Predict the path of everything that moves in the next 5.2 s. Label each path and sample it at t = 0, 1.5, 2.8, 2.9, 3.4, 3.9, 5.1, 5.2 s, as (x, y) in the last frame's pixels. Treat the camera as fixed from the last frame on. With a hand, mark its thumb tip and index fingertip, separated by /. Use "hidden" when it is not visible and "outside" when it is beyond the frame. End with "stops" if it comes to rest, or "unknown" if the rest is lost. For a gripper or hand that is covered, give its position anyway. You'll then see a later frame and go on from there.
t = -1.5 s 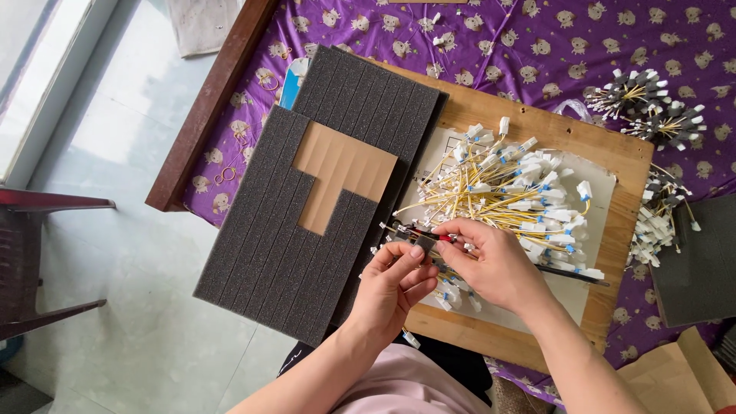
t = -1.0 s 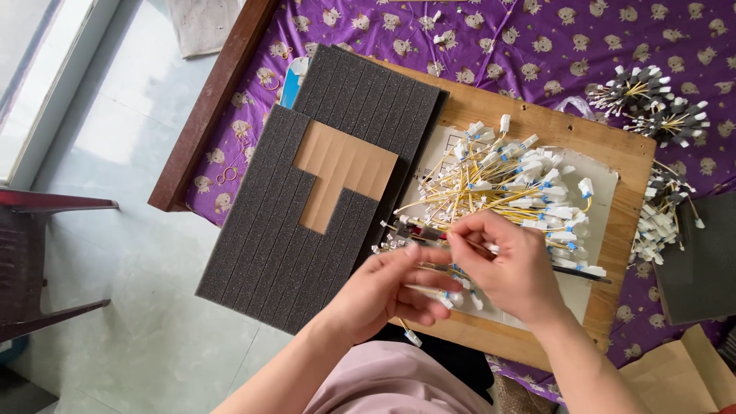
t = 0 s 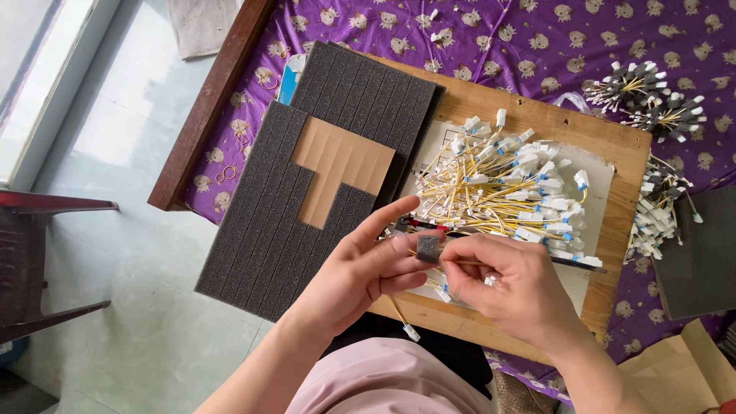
yellow wire with white connectors: hidden (443, 230) (450, 234) (449, 233) (446, 236) (447, 237) (453, 255) (450, 256)
small dark foam strip: (298, 124) (298, 124) (304, 151) (330, 182) (426, 239) (425, 236) (429, 261) (429, 255)
left hand: (405, 244)/(416, 202) (397, 219)/(395, 225) (300, 138)/(308, 158) (321, 186)/(329, 182) (421, 249)/(415, 246) (424, 240)/(413, 245) (426, 273)/(430, 249) (432, 270)/(427, 244)
right hand: (447, 270)/(444, 267) (435, 233)/(425, 220) (442, 235)/(432, 222) (441, 236)/(431, 222) (442, 243)/(431, 230) (440, 246)/(430, 230) (449, 257)/(449, 260) (449, 260)/(448, 267)

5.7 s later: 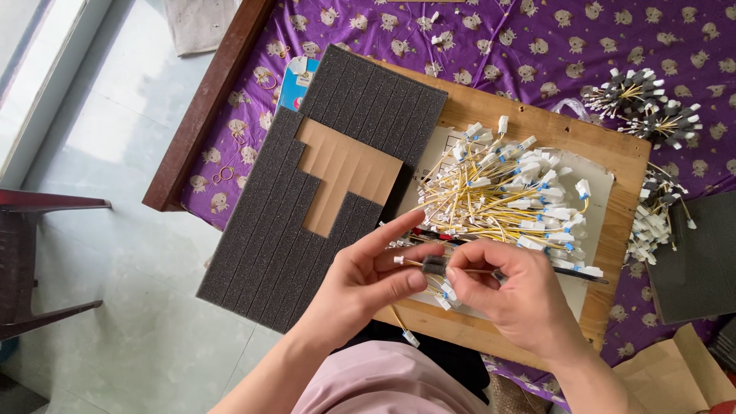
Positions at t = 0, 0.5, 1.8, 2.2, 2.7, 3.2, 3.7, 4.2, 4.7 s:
yellow wire with white connectors: (453, 269) (433, 274) hidden hidden hidden hidden hidden hidden hidden
yellow wire with white connectors: hidden hidden (451, 250) (367, 297) (456, 247) (453, 245) (453, 248) (456, 248) (456, 272)
small dark foam strip: (293, 123) (293, 123) hidden (265, 101) (289, 147) (400, 270) (428, 256) (434, 251) (429, 283)
left hand: (420, 284)/(422, 215) (410, 276)/(402, 266) (275, 129)/(288, 108) (239, 98)/(256, 77) (284, 135)/(301, 144) (394, 264)/(368, 194) (420, 256)/(379, 196) (402, 255)/(388, 231) (423, 290)/(438, 256)
right hand: (450, 274)/(455, 284) (448, 219)/(442, 220) (440, 254)/(435, 256) (366, 307)/(355, 306) (447, 249)/(439, 248) (441, 248)/(432, 236) (446, 254)/(432, 246) (447, 245)/(442, 248) (450, 275)/(447, 279)

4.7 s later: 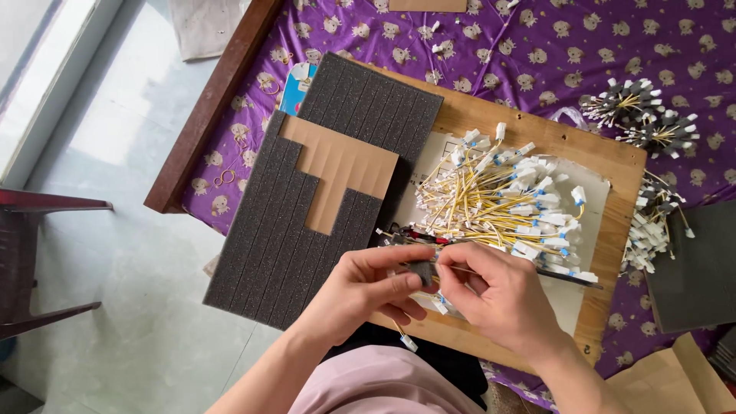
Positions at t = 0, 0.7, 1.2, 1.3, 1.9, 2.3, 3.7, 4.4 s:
yellow wire with white connectors: (451, 267) (441, 275) (425, 267) hidden hidden hidden hidden hidden
yellow wire with white connectors: hidden hidden hidden hidden (435, 136) (376, 267) (445, 243) (445, 244)
small dark foam strip: (275, 122) (275, 122) (275, 122) (275, 122) (276, 123) (270, 120) (422, 251) (423, 247)
left hand: (418, 284)/(434, 252) (412, 291)/(405, 215) (394, 275)/(407, 264) (372, 238)/(380, 238) (280, 132)/(272, 120) (262, 116)/(264, 97) (420, 253)/(380, 194) (424, 245)/(381, 197)
right hand: (445, 270)/(442, 274) (435, 281)/(438, 288) (453, 169)/(434, 169) (445, 170)/(441, 174) (423, 140)/(415, 133) (368, 275)/(356, 264) (446, 253)/(431, 238) (445, 253)/(431, 243)

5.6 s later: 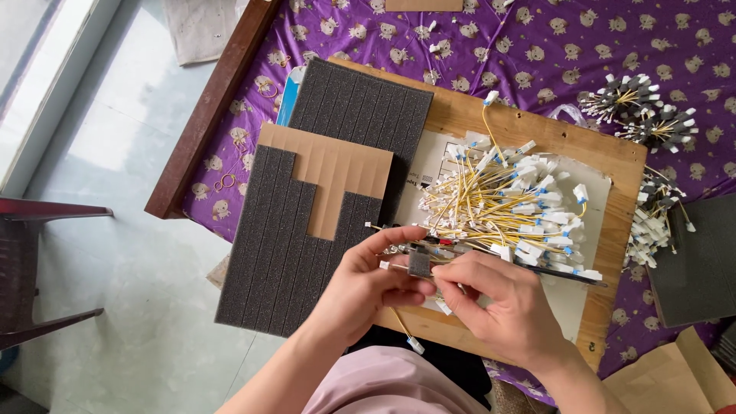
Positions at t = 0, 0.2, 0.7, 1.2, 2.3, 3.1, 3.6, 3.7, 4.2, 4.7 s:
yellow wire with white connectors: (439, 271) (445, 269) (424, 290) hidden hidden hidden hidden hidden hidden hidden
yellow wire with white connectors: (492, 136) (492, 136) (492, 136) (498, 132) (453, 242) (453, 244) (454, 244) (454, 245) (446, 263) (446, 278)
small dark foam strip: (287, 164) (287, 164) (287, 164) (287, 164) (380, 235) (429, 255) (427, 248) (425, 246) (425, 245) (422, 272)
left hand: (412, 278)/(423, 234) (410, 265)/(414, 213) (432, 298)/(431, 255) (322, 214)/(334, 200) (365, 240)/(362, 206) (424, 269)/(417, 265) (425, 259)/(416, 256) (430, 250)/(416, 254) (370, 229)/(433, 246) (419, 282)/(421, 246)
right hand: (441, 282)/(437, 277) (440, 278)/(442, 286) (437, 294)/(441, 304) (512, 142)/(490, 143) (445, 249)/(437, 230) (447, 253)/(433, 241) (446, 254)/(432, 240) (452, 263)/(432, 236) (450, 272)/(446, 271) (445, 285)/(444, 287)

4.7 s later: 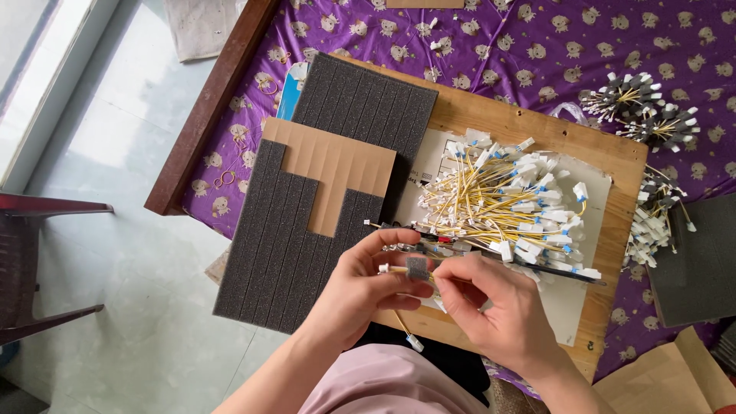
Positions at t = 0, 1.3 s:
yellow wire with white connectors: (439, 274) (424, 274)
left hand: (416, 279)/(418, 243) (399, 275)/(405, 274)
right hand: (441, 282)/(439, 284) (497, 197)/(458, 182)

